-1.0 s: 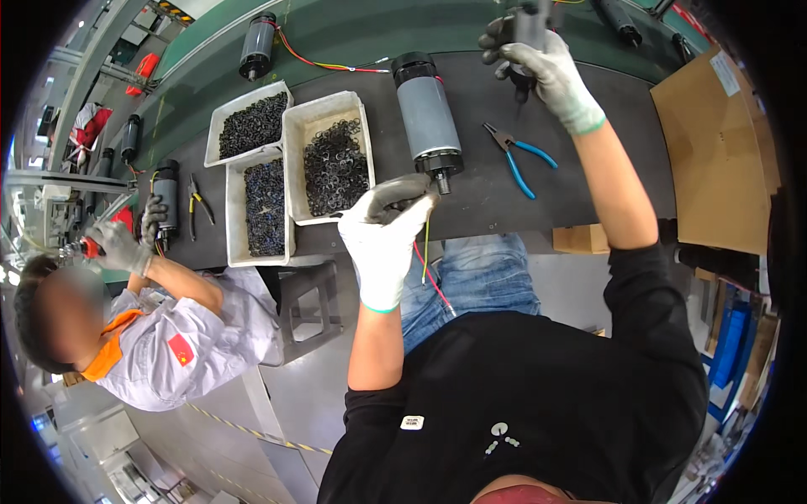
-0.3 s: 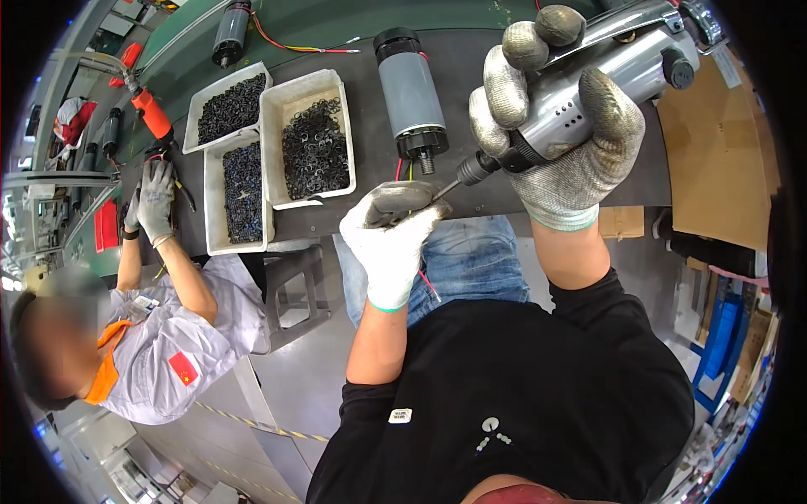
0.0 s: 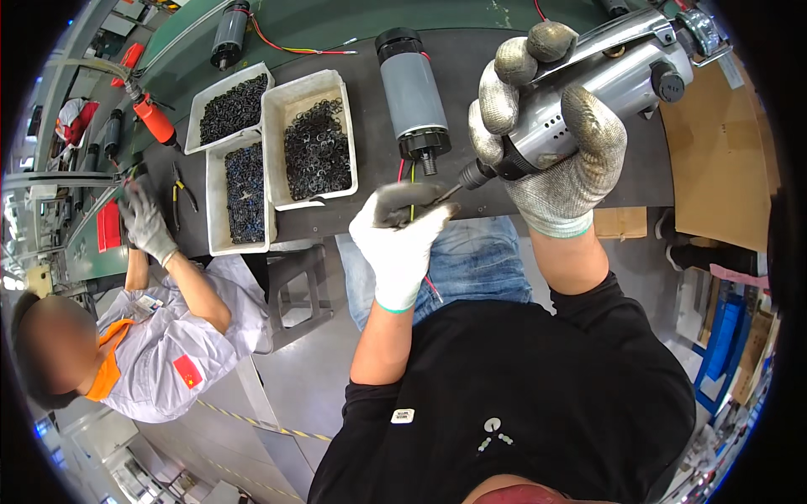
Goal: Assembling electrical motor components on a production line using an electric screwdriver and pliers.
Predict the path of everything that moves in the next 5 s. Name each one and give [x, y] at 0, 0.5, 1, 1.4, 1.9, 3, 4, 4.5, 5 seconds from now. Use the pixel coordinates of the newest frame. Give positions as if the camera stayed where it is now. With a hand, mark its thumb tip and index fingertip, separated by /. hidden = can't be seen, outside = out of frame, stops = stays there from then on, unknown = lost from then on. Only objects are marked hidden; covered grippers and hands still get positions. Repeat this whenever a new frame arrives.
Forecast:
silver power screwdriver: [585, 101] [564, 106] [544, 105] [519, 110] [501, 116] [567, 123] [527, 119] stops
left hand: [455, 203]/[432, 187] [449, 174]/[430, 175] [455, 176]/[438, 181] [456, 175]/[437, 176] [457, 171]/[433, 182] [242, 118]/[238, 111] [244, 118]/[236, 112] [239, 118]/[236, 110] [233, 122]/[227, 116]
right hand: [599, 109]/[542, 25] [524, 109]/[513, 49] [487, 112]/[480, 59] [470, 117]/[470, 59] [487, 110]/[466, 72] [523, 110]/[533, 86] [484, 114]/[491, 90] stops

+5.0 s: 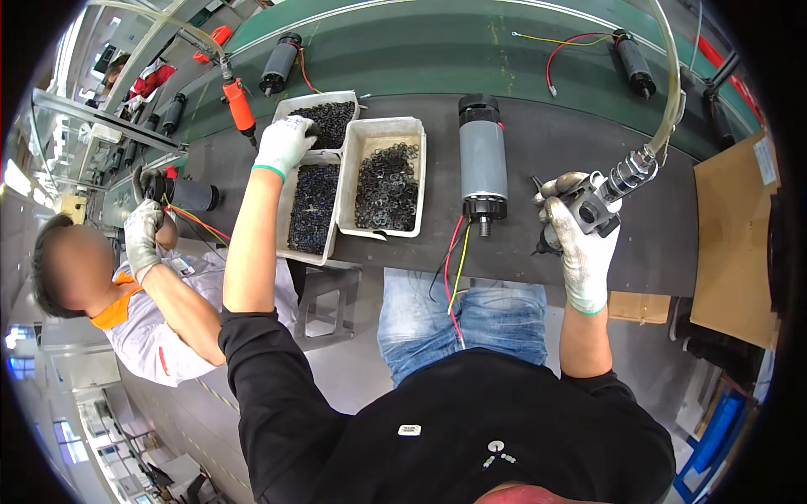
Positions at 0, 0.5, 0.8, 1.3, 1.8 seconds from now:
silver power screwdriver: [585, 210] [612, 221] [637, 231] [632, 244] [620, 256]
left hand: [312, 136]/[307, 129] [322, 124]/[323, 113] [435, 229]/[433, 216] [469, 266]/[465, 237] [472, 270]/[466, 241]
right hand: [548, 203]/[561, 182] [579, 201]/[588, 179] [712, 253]/[702, 160] [713, 247]/[696, 187] [675, 255]/[661, 198]

